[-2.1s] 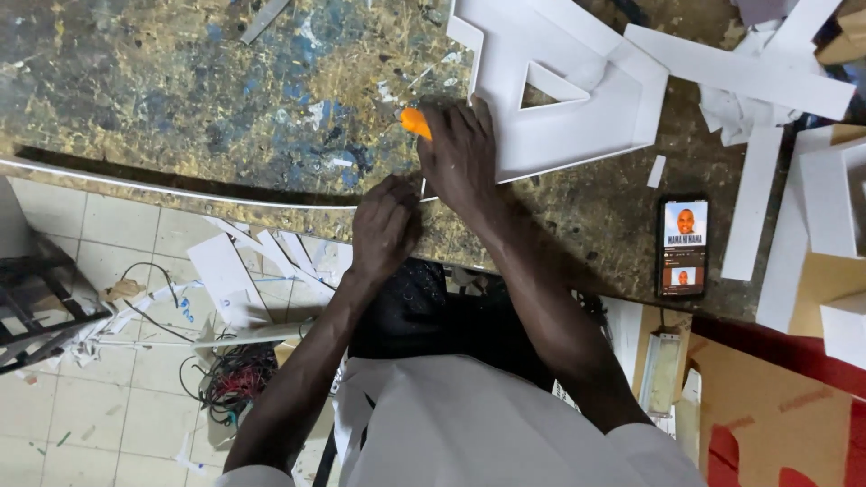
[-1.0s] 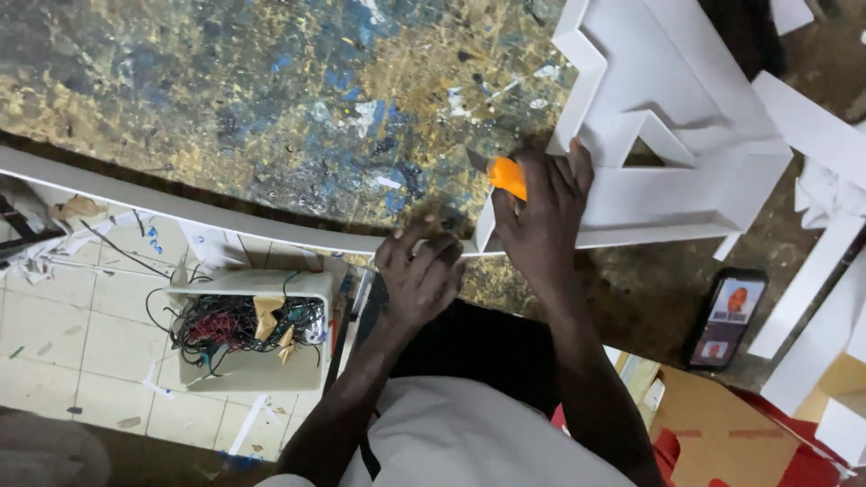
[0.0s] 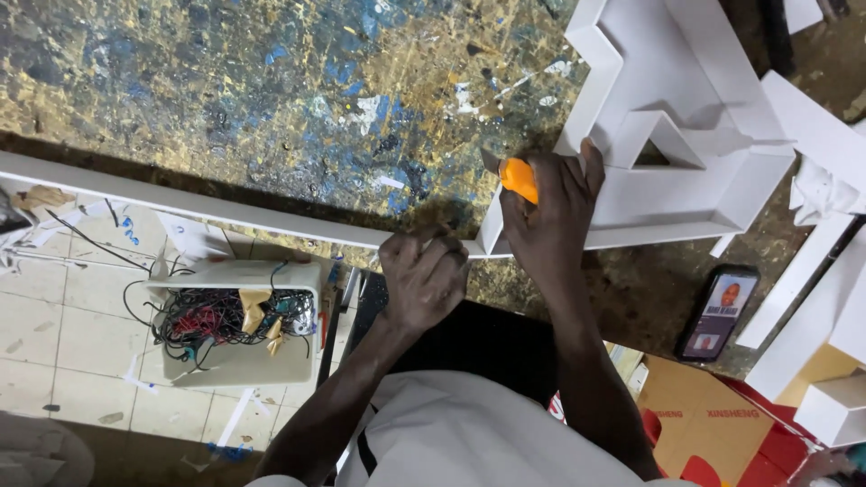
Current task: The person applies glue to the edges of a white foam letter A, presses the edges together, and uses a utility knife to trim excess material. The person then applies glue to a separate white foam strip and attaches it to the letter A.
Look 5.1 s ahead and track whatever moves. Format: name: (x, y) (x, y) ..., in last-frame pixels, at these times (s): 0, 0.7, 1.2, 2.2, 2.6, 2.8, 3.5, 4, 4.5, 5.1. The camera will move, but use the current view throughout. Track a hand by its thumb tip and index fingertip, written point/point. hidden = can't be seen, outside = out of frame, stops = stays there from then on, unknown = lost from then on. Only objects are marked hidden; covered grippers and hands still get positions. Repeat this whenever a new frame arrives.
white foam letter A: (663, 142) (676, 156) (668, 163) (677, 179) (666, 165) (667, 162) (704, 147) (677, 123) (689, 122) (663, 150)
long white foam strip: (230, 214) (207, 220) (214, 228) (225, 241) (219, 242) (227, 234) (268, 327) (260, 287) (338, 325) (360, 330)
orange utility knife: (518, 179) (511, 174) (508, 175) (564, 216) (588, 291) (606, 279) (572, 261) (579, 249) (624, 280) (575, 282)
left hand: (470, 246)/(461, 263) (463, 246)/(457, 258) (470, 261)/(454, 263) (477, 265)/(497, 243) (471, 261)/(502, 236) (471, 263)/(492, 235) (507, 257)/(532, 224) (463, 265)/(491, 236) (520, 279)/(539, 232) (523, 273)/(539, 231)
right hand: (513, 178)/(522, 167) (507, 179)/(523, 166) (504, 181)/(519, 168) (543, 217)/(549, 200) (586, 290)/(587, 274) (607, 280)/(609, 260) (548, 261)/(557, 243) (549, 248)/(556, 233) (605, 253)/(614, 237) (557, 297)/(577, 261)

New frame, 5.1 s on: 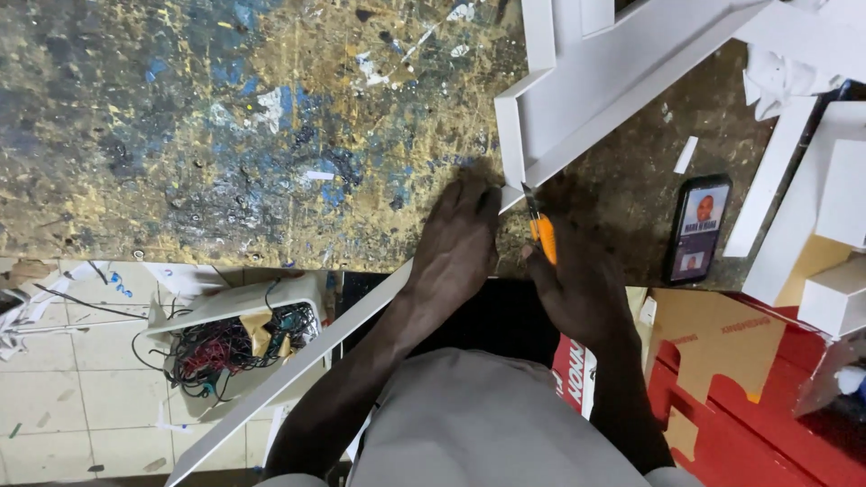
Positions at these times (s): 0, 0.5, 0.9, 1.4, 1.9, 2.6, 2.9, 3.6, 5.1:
long white foam strip: (338, 331) (344, 327) (334, 330) (337, 328) (341, 328) (343, 332) (343, 334) (343, 331) (315, 313)
orange utility knife: (543, 234) (542, 234) (542, 232) (539, 233) (537, 234) (534, 229) (532, 228) (528, 225) (523, 219)
left hand: (490, 237)/(496, 191) (495, 226)/(500, 191) (492, 221)/(501, 192) (488, 225)/(498, 192) (488, 230)/(499, 194) (485, 229)/(498, 195) (489, 231)/(498, 196) (499, 233)/(498, 195) (490, 208)/(504, 175)
right hand: (528, 253)/(540, 212) (530, 252)/(541, 204) (529, 250)/(538, 215) (528, 252)/(540, 205) (527, 253)/(535, 214) (515, 249)/(531, 237) (512, 249)/(531, 240) (515, 239)/(528, 238) (506, 231)/(528, 205)

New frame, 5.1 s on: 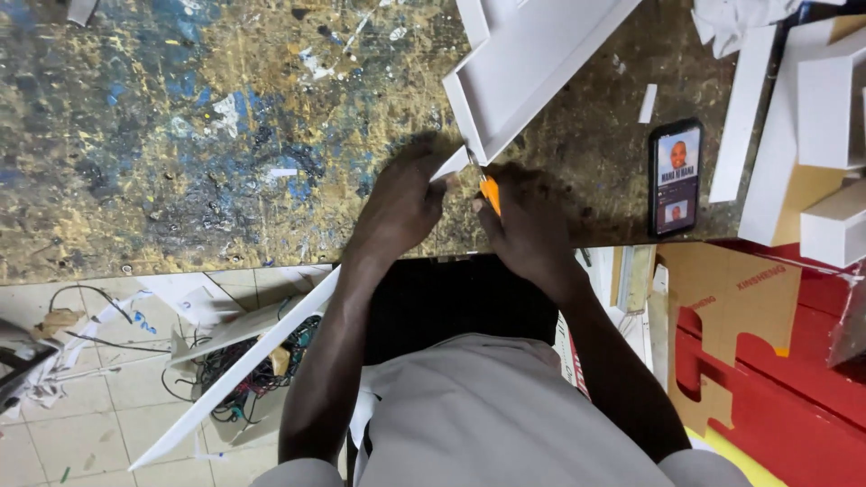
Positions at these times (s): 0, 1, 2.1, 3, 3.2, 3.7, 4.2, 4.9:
white foam letter A: (528, 57) (528, 57) (528, 57) (528, 57) (528, 57) (528, 57) outside outside
long white foam strip: (300, 311) (310, 313) outside outside stops
orange utility knife: (490, 192) (525, 218) (643, 216) (667, 138) (683, 145) (677, 166) (778, 112) (754, 143)
small white glue bottle: hidden hidden hidden outside outside (659, 53) (651, 75) (651, 75)
left hand: (447, 182)/(458, 149) (458, 182)/(461, 138) (707, 234)/(736, 205) outside (736, 19)/outside (699, 74)/(684, 32) (541, 168)/(544, 143) (510, 184)/(457, 94)
right hand: (473, 206)/(494, 178) (513, 229)/(512, 188) (643, 200)/(654, 188) (673, 112)/(660, 100) (709, 120)/(694, 106) (735, 151)/(688, 134) (758, 123)/(821, 89) (570, 130)/(572, 84)

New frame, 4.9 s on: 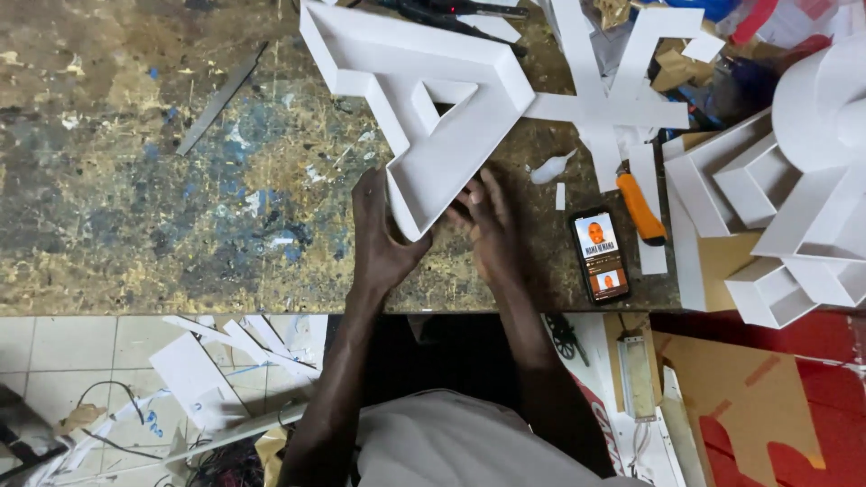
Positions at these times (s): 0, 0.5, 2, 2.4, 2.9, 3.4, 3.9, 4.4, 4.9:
white foam letter A: (430, 106) (355, 145) (175, 170) (267, 97) (373, 88) (390, 68) (392, 89) (393, 93) (395, 98)
flat metal file: (219, 101) (219, 101) hidden (485, 133) (459, 234) (449, 215) (443, 223) (439, 226) (447, 227)
left hand: (432, 229)/(385, 166) (423, 264)/(380, 218) (275, 277)/(185, 268) (403, 229)/(367, 180) (463, 221)/(400, 129) (464, 217)/(395, 107) (443, 228)/(398, 130) (458, 221)/(409, 144) (446, 230)/(413, 148)
right hand: (474, 193)/(485, 171) (419, 212)/(406, 193) (379, 167)/(373, 159) (467, 165)/(471, 155) (469, 296)/(476, 248) (451, 289)/(462, 241) (452, 299)/(464, 253) (449, 300)/(457, 253) (454, 302)/(466, 259)

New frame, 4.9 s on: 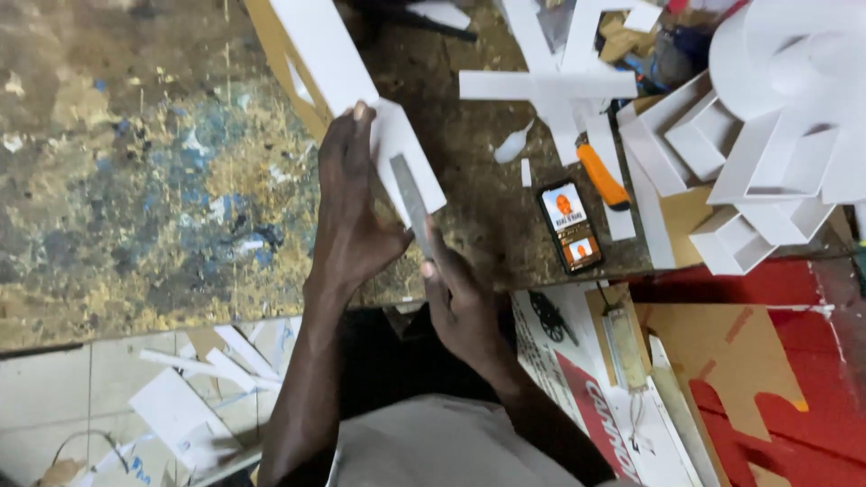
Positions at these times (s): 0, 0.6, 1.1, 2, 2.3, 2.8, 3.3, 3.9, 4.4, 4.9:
white foam letter A: (345, 81) (359, 91) (349, 92) (346, 97) (344, 92) (351, 101) (355, 103) (358, 103) (367, 106) (362, 99)
flat metal file: (411, 203) (464, 150) (431, 138) (422, 203) (415, 212) (439, 185) (449, 177) stops
left hand: (411, 206)/(363, 118) (427, 203)/(366, 119) (426, 219)/(391, 138) (424, 232)/(365, 148) (430, 218)/(373, 138) (429, 225)/(382, 146) (435, 223)/(384, 144) (433, 227)/(387, 147) stops
right hand: (425, 273)/(431, 228) (467, 212)/(478, 170) (425, 219)/(428, 184) (436, 268)/(433, 225) (434, 277)/(429, 234) (445, 248)/(448, 208) (457, 240)/(459, 197) stops

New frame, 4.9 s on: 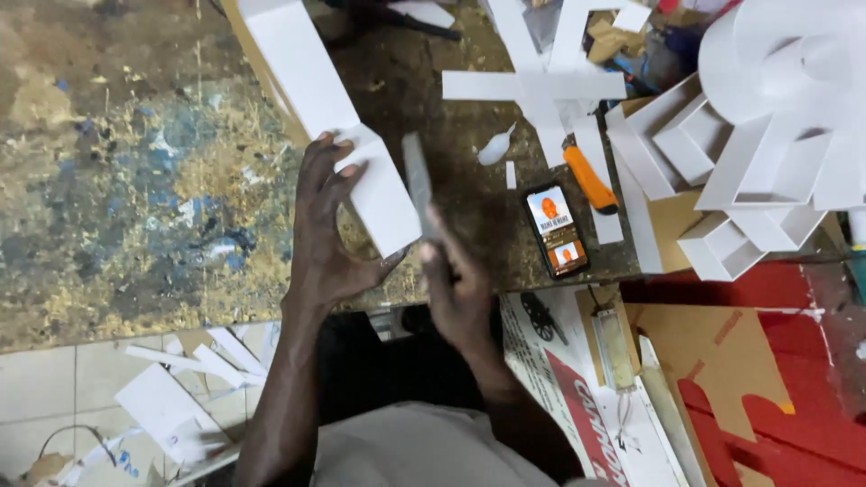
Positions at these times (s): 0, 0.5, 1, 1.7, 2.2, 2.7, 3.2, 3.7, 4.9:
white foam letter A: (325, 111) (318, 111) (322, 140) (297, 150) (294, 146) (301, 144) (302, 140) (303, 135) (301, 129)
small white glue bottle: (495, 147) (495, 147) (501, 151) (498, 270) (458, 288) (465, 290) (465, 286) (469, 282) (483, 275)
flat metal file: (419, 187) (439, 167) (432, 191) stops
left hand: (404, 239)/(357, 164) (404, 248)/(345, 174) (392, 264)/(333, 188) (386, 265)/(306, 197) (383, 252)/(300, 188) (389, 250)/(308, 186) (392, 250)/(314, 183) (393, 245)/(324, 182) (394, 243)/(328, 185)
right hand: (430, 255)/(434, 212) (439, 192)/(448, 162) (484, 161)/(536, 128) (476, 292)/(517, 262) (437, 298)/(470, 280) (445, 300)/(480, 285) (445, 295)/(477, 278) (454, 291)/(486, 276) (468, 283)/(498, 268)

